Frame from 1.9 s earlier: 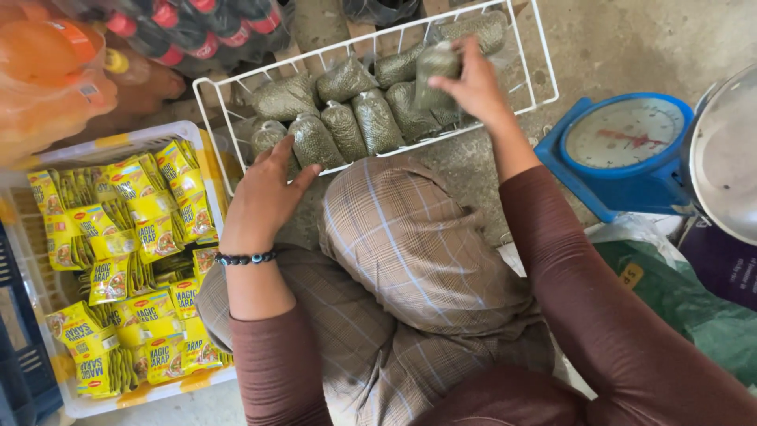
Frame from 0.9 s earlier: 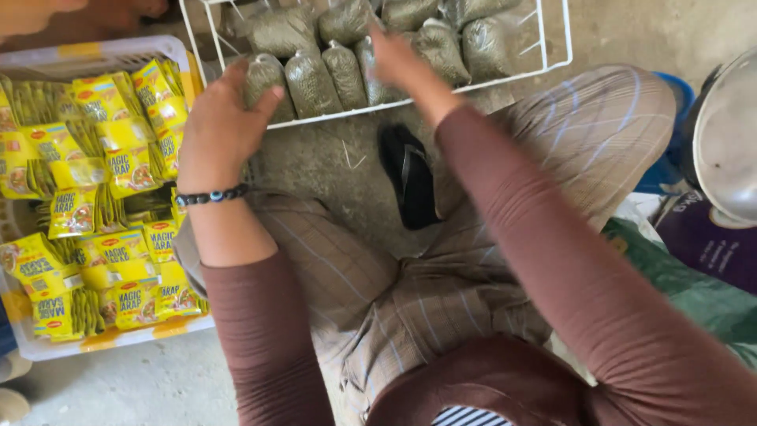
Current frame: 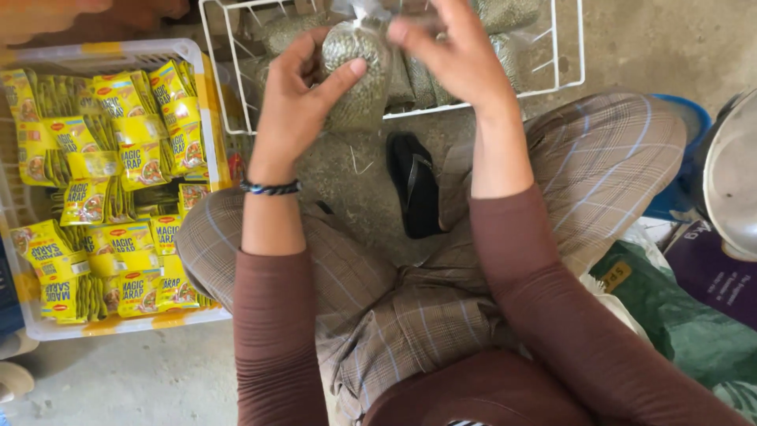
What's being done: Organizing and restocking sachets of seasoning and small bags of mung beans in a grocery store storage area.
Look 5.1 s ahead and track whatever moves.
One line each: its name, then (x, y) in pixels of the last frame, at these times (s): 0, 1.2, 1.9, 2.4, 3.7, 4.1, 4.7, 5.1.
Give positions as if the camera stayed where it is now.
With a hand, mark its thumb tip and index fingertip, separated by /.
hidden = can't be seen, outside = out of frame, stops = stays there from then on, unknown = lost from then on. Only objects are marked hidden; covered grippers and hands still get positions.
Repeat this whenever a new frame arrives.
small bag of mung beans: (355, 73) (383, 76) stops
small bag of mung beans: (326, 88) (326, 88) (316, 94) (300, 42) (428, 11) (412, 24) stops
left hand: (361, 66)/(346, 33) (245, 25)/(226, 11) (242, 26)/(228, 16) (317, 100)/(266, 38) (254, 37)/(225, 13) (255, 40)/(229, 16) (237, 36)/(210, 18) (191, 14)/(175, 12)
right hand: (390, 44)/(393, 8) (386, 75)/(397, 62) (310, 116)/(311, 71) (298, 73)/outside (432, 5)/(469, 1) (420, 28)/outside (418, 48)/(439, 8) (283, 99)/(275, 55)

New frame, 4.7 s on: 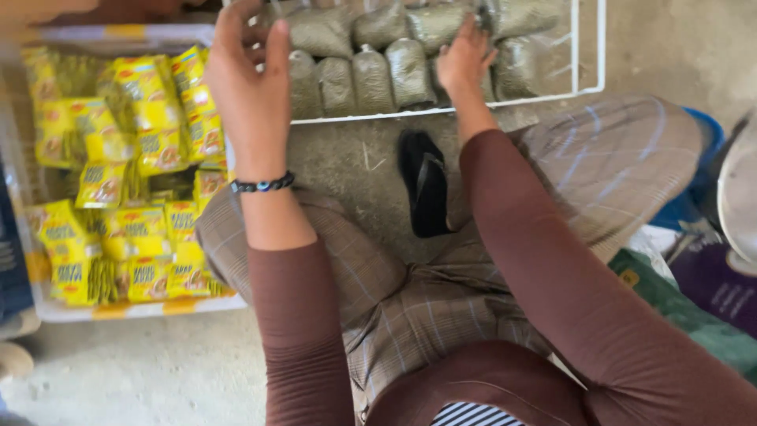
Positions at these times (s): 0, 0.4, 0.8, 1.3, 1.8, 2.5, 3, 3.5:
small bag of mung beans: (302, 85) (302, 85) (300, 81) (320, 37) (320, 74) (274, 44) (269, 43) (438, 20)
left hand: (280, 26)/(256, 6) (242, 0)/outside outside (292, 34)/outside (347, 68)/(309, 1) (189, 1)/outside (201, 7)/outside outside
right hand: (445, 49)/(470, 11) (309, 92)/(305, 46) (301, 109)/(307, 57) (316, 51)/(321, 16) (361, 8)/(347, 5) (299, 45)/(282, 14) (290, 63)/(277, 36) outside

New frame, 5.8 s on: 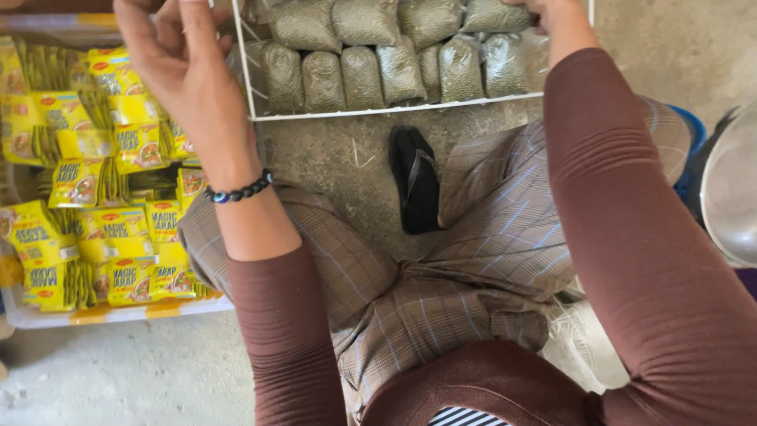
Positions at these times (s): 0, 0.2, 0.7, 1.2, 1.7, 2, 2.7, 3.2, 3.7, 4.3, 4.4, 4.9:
small bag of mung beans: (367, 21) (367, 21) (367, 21) (367, 21) (367, 21) (367, 21) (367, 21) (367, 21) (367, 21) (359, 37) (357, 34) (312, 47)
small bag of mung beans: hidden hidden hidden (304, 89) (295, 73) (295, 74) (287, 86) (283, 116) stops
left hand: outside outside (188, 20)/(169, 19) (175, 31)/(135, 14) (179, 29)/(165, 35) (182, 31)/(167, 34) (183, 32)/(173, 49) (174, 20)/outside (176, 23)/(133, 2) (198, 24)/(169, 9) (215, 26)/(198, 22) (282, 29)/(268, 26)

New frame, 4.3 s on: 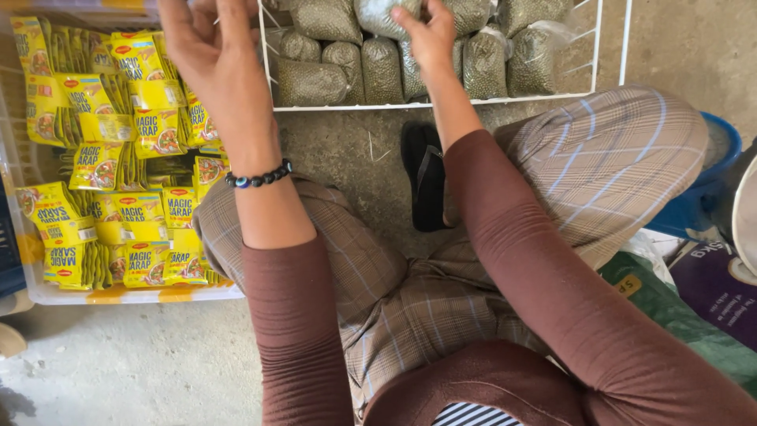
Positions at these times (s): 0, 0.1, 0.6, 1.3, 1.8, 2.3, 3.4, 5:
small bag of mung beans: (387, 15) (384, 12) (344, 13) (357, 18) (383, 78) stops
small bag of mung beans: (325, 19) (325, 19) (325, 19) (325, 19) (325, 19) (325, 19) outside outside
right hand: (392, 6)/(403, 6) outside outside outside (384, 66)/(395, 47) (388, 52)/(396, 22) outside outside

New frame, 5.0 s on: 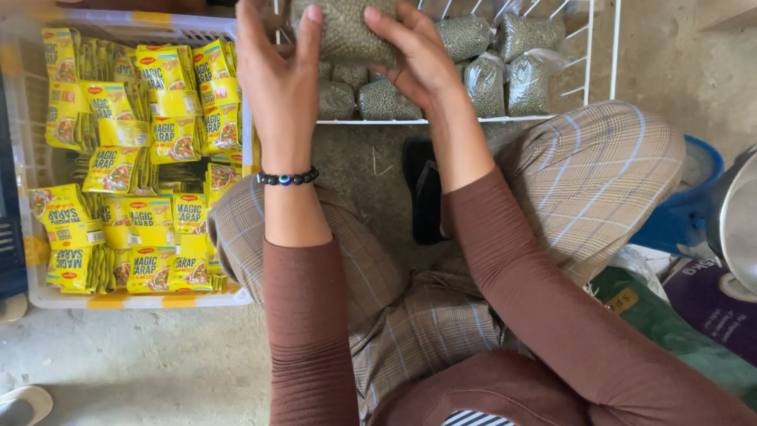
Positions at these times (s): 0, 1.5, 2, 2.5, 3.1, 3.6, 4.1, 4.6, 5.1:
small bag of mung beans: (347, 30) (327, 38) stops
small bag of mung beans: (531, 84) (531, 84) (531, 91) (520, 89) (450, 14) (295, 71) (312, 44) (251, 41) (292, 14)
left hand: (310, 6)/(278, 7) (269, 19)/outside (279, 26)/outside (289, 25)/outside (397, 56)/(376, 0) (243, 26)/outside (245, 8)/outside (171, 25)/outside (247, 5)/outside
right hand: (378, 16)/(362, 2) (620, 52)/(620, 55) (540, 74)/(553, 54) (507, 100)/(544, 62) (444, 47)/outside outside unknown

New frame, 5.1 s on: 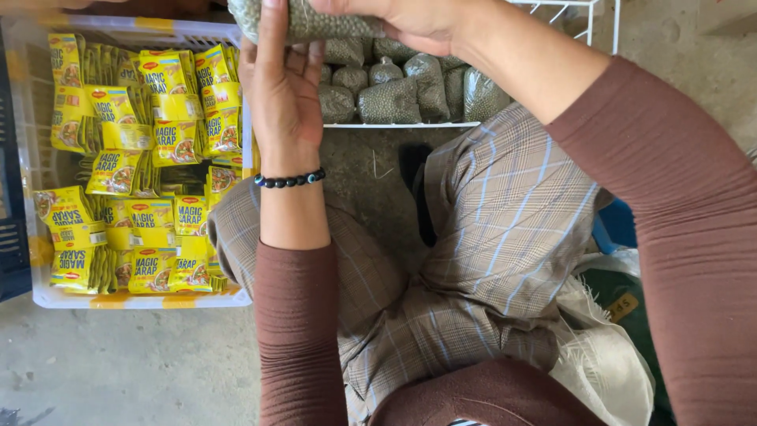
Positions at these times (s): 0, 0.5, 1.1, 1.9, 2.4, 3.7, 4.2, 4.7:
small bag of mung beans: (307, 20) (421, 14) (404, 41) stops
small bag of mung beans: (535, 46) (535, 46) (535, 46) (535, 46) (539, 45) (535, 33) (362, 38) (327, 37)
left hand: (266, 13)/(268, 6) (255, 7)/outside (267, 8)/outside (273, 4)/outside (277, 5)/outside (358, 26)/outside (404, 88)/(377, 14) (291, 29)/outside
right hand: (325, 8)/(309, 2) outside (429, 53)/(435, 21) (565, 47)/(566, 51) (558, 50)/(583, 50) (533, 36)/outside unknown

